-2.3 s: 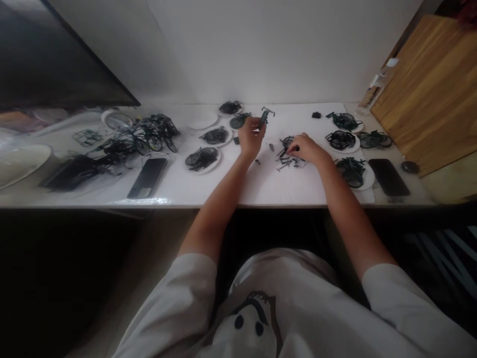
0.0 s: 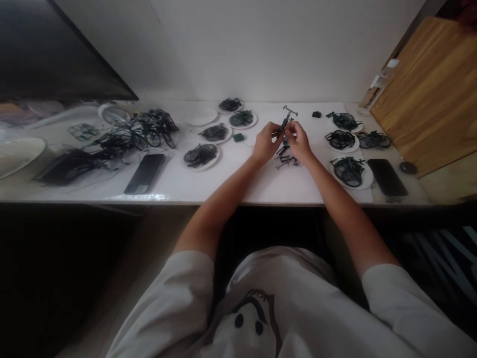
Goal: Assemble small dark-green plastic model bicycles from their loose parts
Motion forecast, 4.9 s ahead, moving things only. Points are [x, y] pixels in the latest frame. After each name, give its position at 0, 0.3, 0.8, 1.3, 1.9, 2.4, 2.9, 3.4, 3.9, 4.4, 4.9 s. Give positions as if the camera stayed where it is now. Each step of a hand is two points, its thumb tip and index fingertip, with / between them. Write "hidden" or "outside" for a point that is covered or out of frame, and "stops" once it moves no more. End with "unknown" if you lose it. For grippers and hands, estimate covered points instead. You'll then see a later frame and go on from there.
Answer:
dark-green model bicycle: [284, 124] [284, 123] [284, 125] [283, 125] [282, 126] [274, 122] [269, 118] [267, 119] [267, 118] [284, 125] [284, 127]
left hand: [285, 132]/[281, 131] [285, 132]/[282, 129] [284, 134]/[281, 131] [281, 134]/[280, 130] [280, 135]/[279, 131] [272, 130]/[271, 127] [271, 124]/[267, 120] [269, 124]/[263, 125] [268, 124]/[262, 125] [284, 134]/[279, 133] [285, 135]/[280, 134]
right hand: [282, 127]/[281, 128] [283, 126]/[283, 131] [284, 126]/[285, 133] [284, 129]/[286, 133] [282, 127]/[284, 136] [270, 151]/[276, 152] [249, 188]/[252, 186] [257, 176]/[258, 177] [270, 148]/[270, 150] [282, 124]/[285, 131] [284, 125]/[286, 132]

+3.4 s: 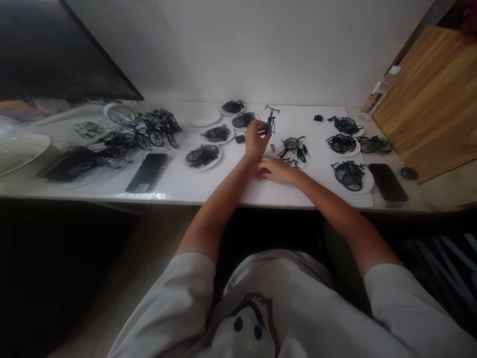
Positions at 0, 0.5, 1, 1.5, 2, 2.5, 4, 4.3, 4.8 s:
dark-green model bicycle: [269, 121] [269, 120] [286, 128] stops
left hand: [271, 127]/[266, 127] [271, 127]/[265, 127] [286, 136]/[281, 135] [287, 138]/[282, 136] [286, 138]/[282, 136] [284, 137]/[279, 135] stops
right hand: [258, 178]/[259, 178] [272, 150]/[272, 152] [284, 127]/[287, 134] [287, 128]/[288, 135] [289, 130]/[287, 135] [287, 131]/[286, 134] [282, 133]/[286, 134] stops

